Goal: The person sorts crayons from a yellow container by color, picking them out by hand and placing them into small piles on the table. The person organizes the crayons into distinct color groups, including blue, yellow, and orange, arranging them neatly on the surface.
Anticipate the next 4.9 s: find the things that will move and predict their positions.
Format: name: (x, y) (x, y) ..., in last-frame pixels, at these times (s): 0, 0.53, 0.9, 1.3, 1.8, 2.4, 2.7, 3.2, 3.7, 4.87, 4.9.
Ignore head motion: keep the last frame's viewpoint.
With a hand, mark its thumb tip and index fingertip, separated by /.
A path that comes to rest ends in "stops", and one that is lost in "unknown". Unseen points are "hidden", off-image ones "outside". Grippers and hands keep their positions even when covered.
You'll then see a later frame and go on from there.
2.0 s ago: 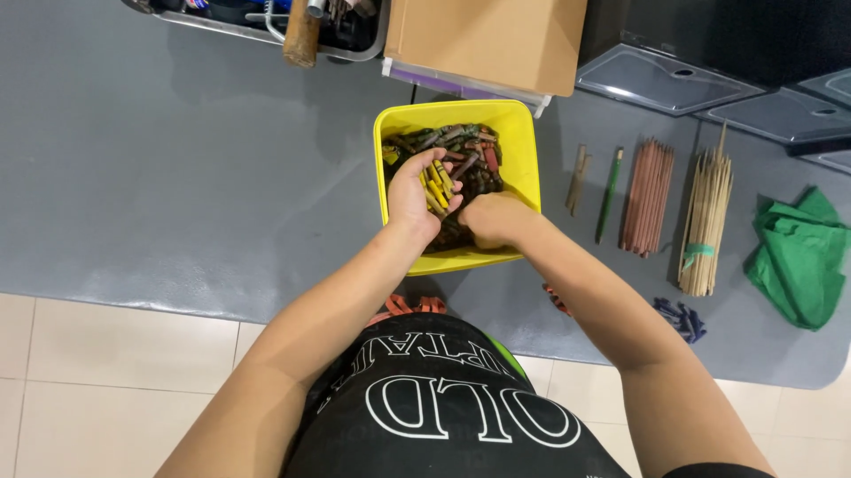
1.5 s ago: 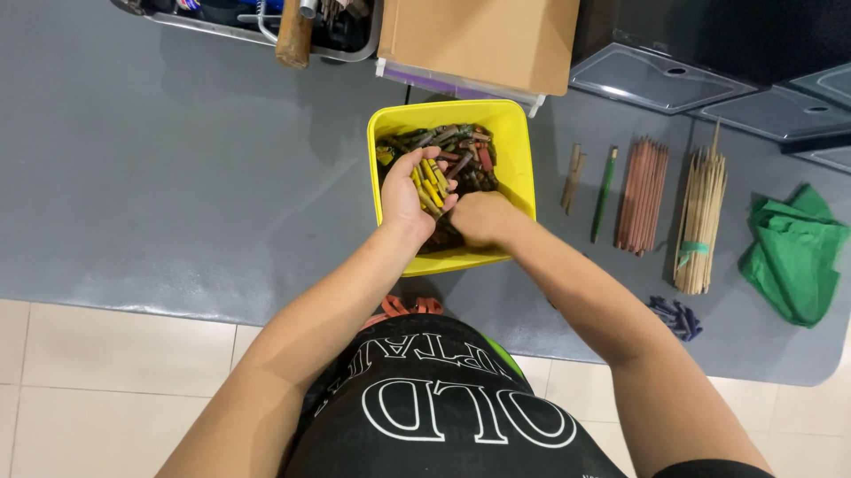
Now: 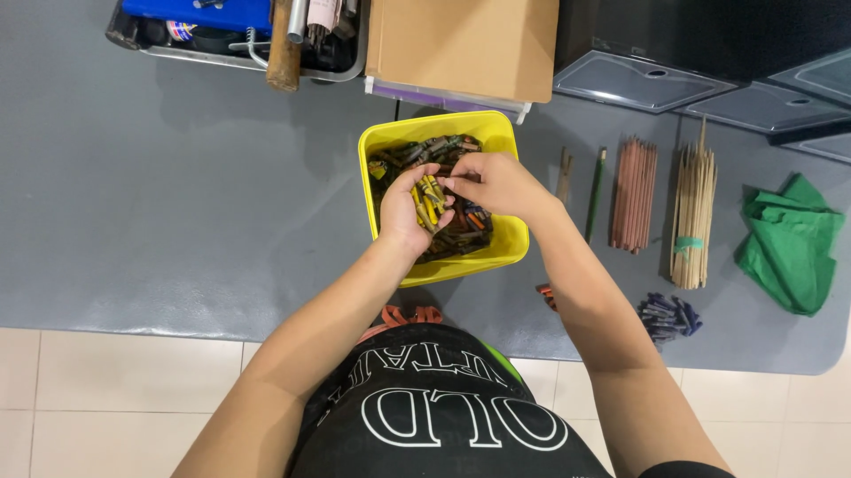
bunch of yellow crayons: (428, 202) (421, 193) (418, 187) (417, 191) (417, 195) (420, 197) (420, 194) (420, 196) (419, 201) (416, 188) (416, 188)
left hand: (420, 169)/(434, 168) (410, 169)/(423, 168) (405, 160)/(418, 158) (405, 161)/(419, 159) (406, 161)/(419, 162) (410, 162)/(421, 162) (411, 162)/(423, 162) (404, 163)/(419, 162) (410, 164)/(428, 165) (401, 154)/(421, 153) (401, 154)/(421, 153)
right hand: (447, 183)/(454, 182) (449, 188)/(447, 183) (470, 201)/(456, 198) (450, 215)/(452, 216) (445, 221)/(453, 226) (443, 223)/(448, 226) (440, 219)/(444, 220) (474, 212)/(475, 207) (434, 202)/(430, 194) (471, 246)/(466, 246) (467, 246)/(463, 245)

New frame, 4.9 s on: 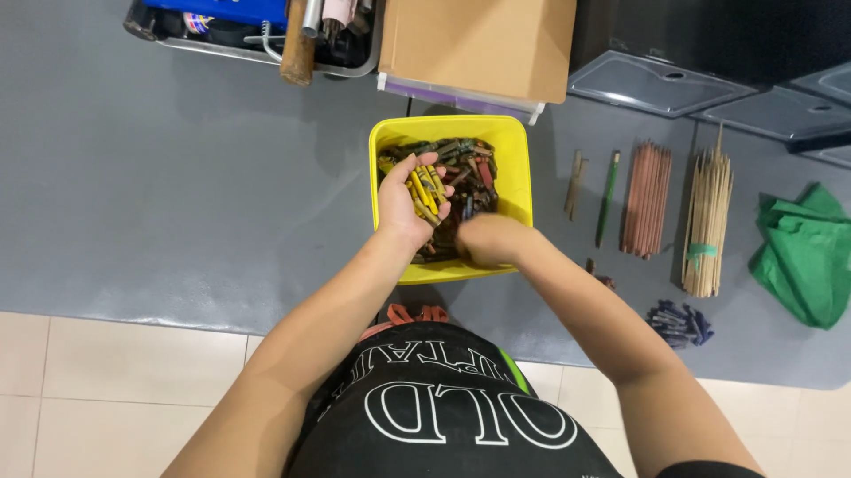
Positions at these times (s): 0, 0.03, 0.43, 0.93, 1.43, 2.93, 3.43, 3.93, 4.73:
bunch of yellow crayons: (425, 191) (425, 191) (423, 201) (424, 207) (420, 209) (423, 197) (425, 198) (421, 199) (418, 203)
right hand: (478, 250)/(473, 250) (474, 249)/(470, 249) (494, 236)/(466, 231) (449, 240)/(451, 238) (462, 254)/(459, 251) (483, 227)/(464, 225) (466, 230)/(468, 235) (473, 225)/(471, 223) (453, 210)/(454, 204)

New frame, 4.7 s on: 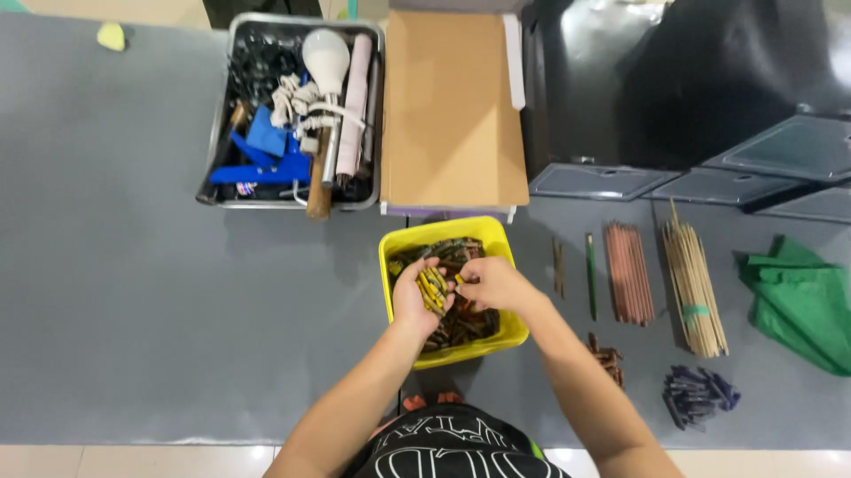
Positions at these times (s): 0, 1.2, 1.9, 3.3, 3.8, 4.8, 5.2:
right hand: (461, 290)/(462, 285) (482, 314)/(469, 317) (450, 314)/(452, 316) (484, 308)/(463, 308) (445, 328)/(448, 328) (460, 318)/(464, 315) (477, 290)/(479, 283)

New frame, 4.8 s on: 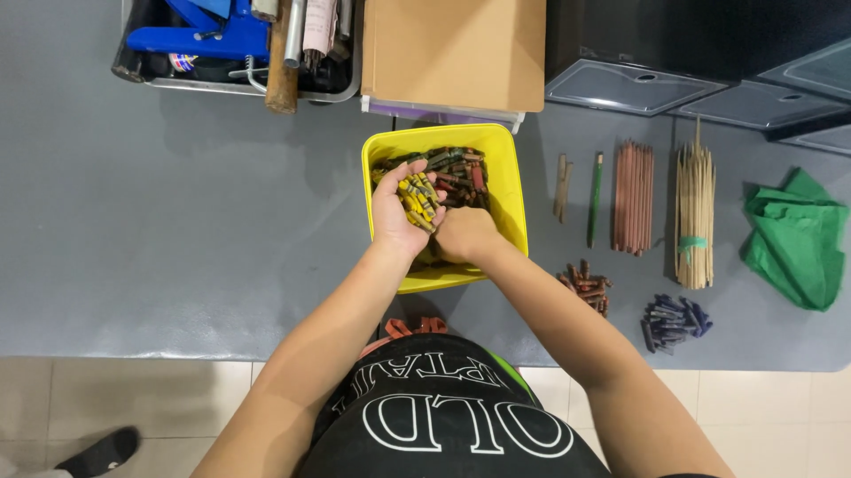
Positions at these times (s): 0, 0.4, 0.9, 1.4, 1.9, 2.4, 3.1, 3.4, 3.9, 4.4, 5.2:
bunch of yellow crayons: (419, 200) (420, 197) (420, 197) (410, 194) (429, 196) (436, 197) (441, 203) (435, 193) (439, 190) (440, 186) (437, 182)
left hand: (403, 166)/(421, 164) (403, 163)/(422, 161) (403, 161)/(423, 159) (394, 162)/(412, 159) (412, 165)/(428, 163) (420, 167)/(437, 163) (427, 168)/(446, 171) (424, 157)/(446, 160) (430, 154)/(452, 156) (428, 151)/(448, 152) (427, 144)/(450, 146)
right hand: (447, 242)/(450, 239) (474, 219)/(476, 211) (457, 257)/(444, 254) (414, 252)/(417, 249) (422, 260)/(424, 251) (422, 264)/(423, 257) (465, 204)/(468, 196) (492, 200)/(489, 198) (427, 267)/(420, 262) (411, 253)/(408, 248) (452, 237)/(456, 232)

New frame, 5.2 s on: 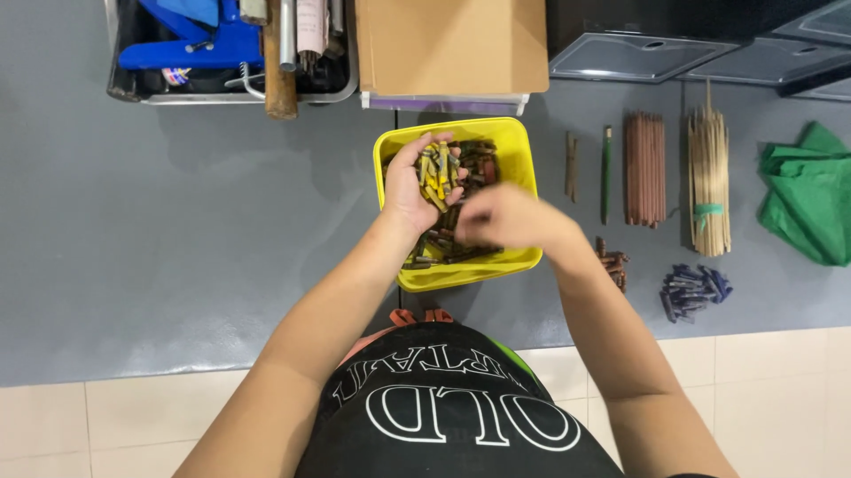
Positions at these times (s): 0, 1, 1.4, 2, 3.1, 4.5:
bunch of yellow crayons: (437, 174) (433, 174) (434, 178) (434, 182) (465, 215) (568, 202)
left hand: (425, 136)/(448, 136) (418, 137)/(441, 135) (420, 137)/(442, 142) (420, 145)/(444, 146) (461, 178)/(489, 182) (559, 165)/(580, 173)
right hand: (456, 229)/(459, 223) (415, 262)/(410, 254) (454, 197)/(458, 187) (478, 165)/(479, 159) (477, 203)/(482, 189) (553, 181)/(565, 165)

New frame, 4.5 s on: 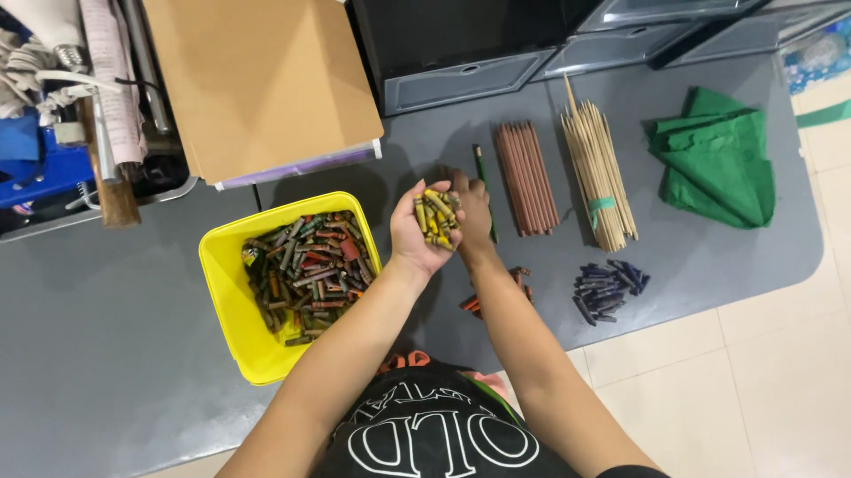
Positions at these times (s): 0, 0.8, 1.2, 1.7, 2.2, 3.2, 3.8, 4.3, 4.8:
bunch of yellow crayons: (437, 218) (437, 238) (439, 238) (429, 218) (414, 206) (409, 217) (411, 229) stops
pair of short brown sticks: (443, 170) (429, 191) (470, 190) (451, 140) (417, 137) (408, 151) stops
left hand: (419, 183)/(441, 186) (420, 205)/(441, 209) (423, 205)/(443, 208) (410, 187)/(429, 188) (390, 175)/(410, 175) (387, 188)/(407, 188) (409, 208)/(409, 203) (395, 212)/(389, 202) (391, 223)/(380, 206)
right hand: (444, 191)/(453, 172) (446, 211)/(449, 205) (462, 206)/(459, 196) (449, 162)/(446, 146) (420, 158)/(415, 149) (436, 129)/(438, 122) (421, 220)/(416, 211) (418, 221)/(413, 205) (437, 241)/(441, 185)

